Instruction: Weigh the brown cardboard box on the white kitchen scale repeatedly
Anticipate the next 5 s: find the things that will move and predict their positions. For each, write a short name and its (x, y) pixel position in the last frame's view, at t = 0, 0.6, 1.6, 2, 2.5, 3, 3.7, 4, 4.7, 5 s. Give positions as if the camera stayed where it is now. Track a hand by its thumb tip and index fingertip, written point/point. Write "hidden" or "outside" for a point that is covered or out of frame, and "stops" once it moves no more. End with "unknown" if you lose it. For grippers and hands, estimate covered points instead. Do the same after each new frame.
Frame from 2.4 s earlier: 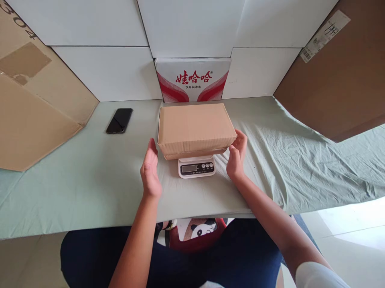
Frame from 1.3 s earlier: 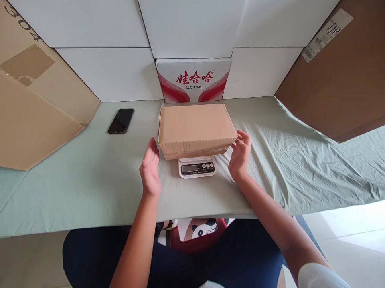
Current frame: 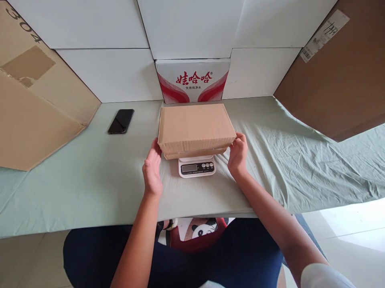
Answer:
small brown cardboard box: (196, 130) (196, 130) (196, 130) (196, 130) (195, 128) (188, 98) (190, 109) (189, 109) (190, 109) (193, 103)
left hand: (144, 159)/(158, 139) (147, 159)/(162, 139) (151, 160)/(164, 141) (152, 159)/(164, 142) (156, 154)/(167, 141) (157, 111)/(166, 112) (165, 117)/(171, 114) (165, 118)/(171, 113) (165, 118)/(171, 114) (162, 130)/(167, 119)
right hand: (236, 139)/(233, 137) (236, 138)/(232, 137) (236, 137)/(232, 137) (233, 141)/(230, 137) (221, 146)/(220, 138) (210, 112)/(212, 102) (209, 116)/(210, 111) (207, 118)/(210, 111) (208, 120)/(207, 113) (214, 123)/(219, 111)

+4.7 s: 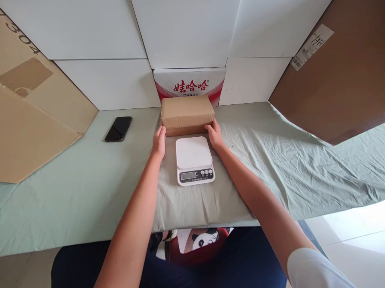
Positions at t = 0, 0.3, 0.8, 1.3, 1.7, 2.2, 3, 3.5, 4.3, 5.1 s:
small brown cardboard box: (187, 115) (190, 110) (194, 136) (194, 138) (194, 138) (194, 138) (194, 139) (194, 117) (188, 117) (188, 116)
left hand: (163, 125)/(169, 121) (159, 138)/(165, 126) (161, 171)/(164, 150) (161, 170)/(163, 152) (162, 169)/(164, 152) (152, 168)/(156, 150) (153, 169)/(158, 152) (152, 142)/(161, 130) (162, 125)/(166, 122) (163, 125)/(167, 121)
right hand: (205, 126)/(204, 119) (211, 130)/(216, 117) (216, 159)/(221, 139) (217, 157)/(219, 139) (217, 156)/(221, 138) (242, 146)/(244, 133) (228, 153)/(230, 138) (219, 136)/(223, 122) (207, 124)/(211, 117) (208, 124)/(211, 117)

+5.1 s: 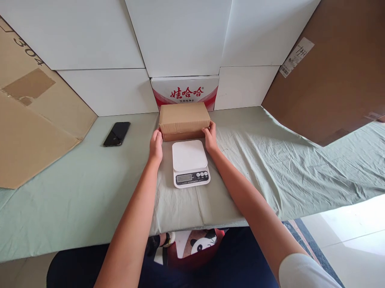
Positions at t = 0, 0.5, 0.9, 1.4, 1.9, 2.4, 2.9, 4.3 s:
small brown cardboard box: (184, 121) (184, 122) (183, 117) (188, 141) stops
right hand: (203, 128)/(206, 122) (202, 129)/(204, 120) (201, 128)/(206, 113) (210, 159)/(217, 139) (210, 158)/(215, 141) (223, 153)/(227, 139) (229, 149)/(227, 142) (220, 155)/(220, 145)

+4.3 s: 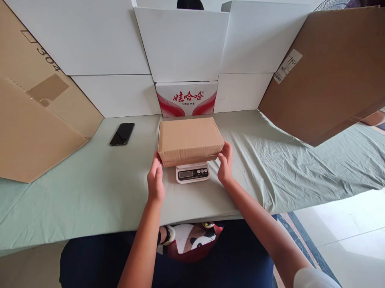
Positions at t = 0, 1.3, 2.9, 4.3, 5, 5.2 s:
small brown cardboard box: (190, 141) (187, 124) (187, 122) (191, 143) stops
left hand: (159, 166)/(159, 151) (166, 132)/(168, 128) unknown
right hand: (218, 153)/(219, 144) (203, 130)/(207, 125) (204, 138)/(210, 126) (213, 155)/(218, 145) (220, 152)/(220, 146) (228, 148)/(226, 145)

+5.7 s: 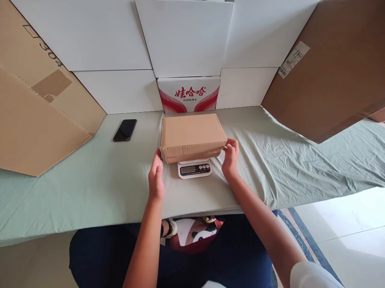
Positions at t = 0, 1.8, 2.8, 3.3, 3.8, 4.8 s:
small brown cardboard box: (192, 138) (192, 138) (189, 117) (193, 133) (192, 138) (192, 137)
left hand: (159, 165)/(158, 149) (144, 126)/(145, 123) unknown
right hand: (227, 145)/(226, 143) (214, 128)/(216, 122) (206, 128)/(206, 119) (212, 156)/(216, 136) (212, 153)/(213, 140) (231, 146)/(232, 136)

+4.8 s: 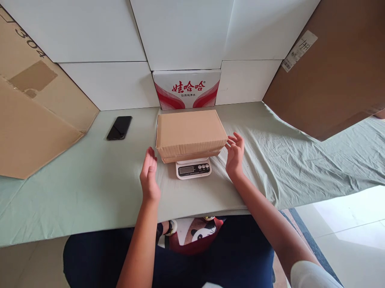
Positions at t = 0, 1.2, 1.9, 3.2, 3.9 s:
small brown cardboard box: (191, 136) (191, 136) (191, 136) (187, 116) (187, 117)
left hand: (151, 164)/(149, 148) (152, 163)/(151, 148) (153, 163)/(153, 147) (166, 127)/(168, 126) (134, 125)/(138, 120)
right hand: (232, 144)/(233, 134) (229, 144)/(228, 137) (226, 145)/(224, 139) (203, 123)/(206, 119) (217, 121)/(219, 116)

